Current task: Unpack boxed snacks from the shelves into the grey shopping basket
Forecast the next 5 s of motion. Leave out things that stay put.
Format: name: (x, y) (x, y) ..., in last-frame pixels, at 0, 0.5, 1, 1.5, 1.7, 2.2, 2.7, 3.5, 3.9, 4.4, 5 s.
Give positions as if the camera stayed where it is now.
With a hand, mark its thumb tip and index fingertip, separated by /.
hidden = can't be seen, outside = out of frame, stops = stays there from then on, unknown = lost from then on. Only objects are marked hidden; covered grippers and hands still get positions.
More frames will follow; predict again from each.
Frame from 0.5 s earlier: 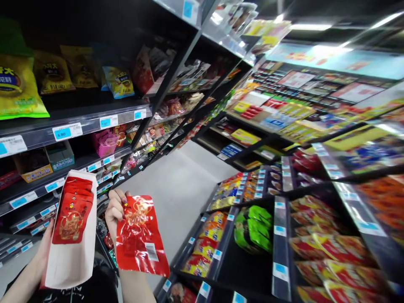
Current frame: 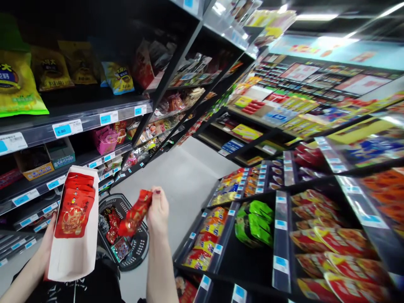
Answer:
red and white cardboard snack box: (73, 226) (78, 228) (80, 236) (80, 233) (80, 236) (77, 236) (77, 233) (75, 230) (79, 230) (83, 229) (83, 227)
red snack packet: (71, 220) (76, 222) (77, 230) (90, 215) (115, 235) (152, 228) (154, 224) (125, 224) hidden hidden hidden
red snack packet: hidden hidden hidden hidden (79, 220) (77, 219) (77, 218) (75, 215) (82, 216) (83, 208) (113, 238)
left hand: (61, 214)/(79, 219) (65, 217)/(75, 219) (65, 220)/(80, 222) (65, 220)/(83, 225) (64, 220)/(84, 225) (65, 221)/(80, 225) (63, 219)/(80, 223) (63, 215)/(84, 226) unknown
right hand: (155, 188)/(148, 197) (136, 198)/(134, 204) (91, 214)/(89, 209) (107, 194)/(106, 200) (120, 190)/(120, 199) (129, 189)/(132, 204) (132, 186)/(131, 201) (140, 205)/(140, 212) (103, 209)/(100, 205) (95, 209)/(93, 212) (119, 193)/(119, 197)

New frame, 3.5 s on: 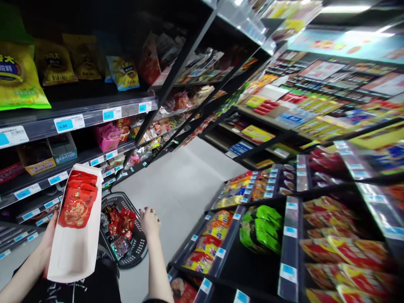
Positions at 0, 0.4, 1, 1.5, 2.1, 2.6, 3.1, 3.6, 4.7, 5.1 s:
red and white cardboard snack box: (75, 225) (79, 225) (83, 224) (83, 222) (80, 229) (79, 230) (76, 226) (85, 235) (79, 227) (77, 227)
red snack packet: (76, 210) (82, 212) (83, 204) (112, 235) (148, 220) (151, 227) (137, 224) hidden hidden hidden
red snack packet: hidden hidden hidden (85, 197) (83, 204) (81, 205) (78, 202) (88, 208) (153, 215) (153, 207)
right hand: (142, 203)/(141, 210) (103, 206)/(101, 201) (95, 205)/(93, 208) (119, 190)/(120, 194) (130, 188)/(137, 188) (140, 189)/(137, 190) (151, 210)/(151, 213) (100, 207)/(100, 197) (138, 182)/(139, 188) (136, 182)/(142, 186)

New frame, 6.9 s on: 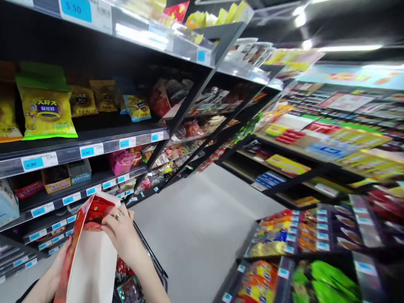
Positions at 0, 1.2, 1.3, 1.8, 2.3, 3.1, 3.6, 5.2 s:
red and white cardboard snack box: (90, 252) hidden hidden hidden (91, 264) (88, 263) (85, 261) (91, 266)
red snack packet: (98, 216) (209, 263) (211, 268) (152, 254) hidden hidden hidden hidden
red snack packet: hidden hidden hidden hidden (97, 218) (106, 234) (162, 254) hidden
red snack packet: hidden hidden hidden hidden hidden hidden (93, 213) (104, 217)
right hand: (104, 226)/(104, 228) (171, 207)/(175, 228) (177, 209)/(175, 229) (170, 231)/(171, 244) (122, 228)/(119, 224) (121, 208)/(121, 212) (149, 212)/(151, 221) (119, 224)/(116, 217)

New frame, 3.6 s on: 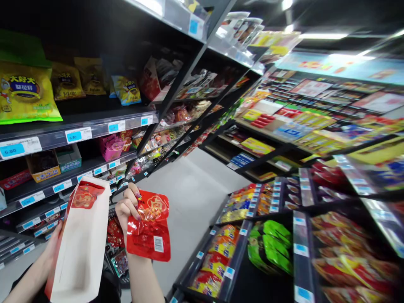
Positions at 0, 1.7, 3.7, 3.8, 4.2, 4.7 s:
red and white cardboard snack box: (80, 241) (85, 244) (79, 239) (76, 234) (82, 228) (105, 174)
red snack packet: (85, 198) (94, 200) hidden (131, 216) hidden hidden
left hand: (69, 222)/(80, 232) (74, 222)/(87, 228) (67, 223)/(80, 228) (61, 220)/(77, 227) (68, 216)/(85, 221) (92, 176)/(107, 176)
right hand: (137, 191)/(139, 198) (109, 204)/(107, 198) unknown

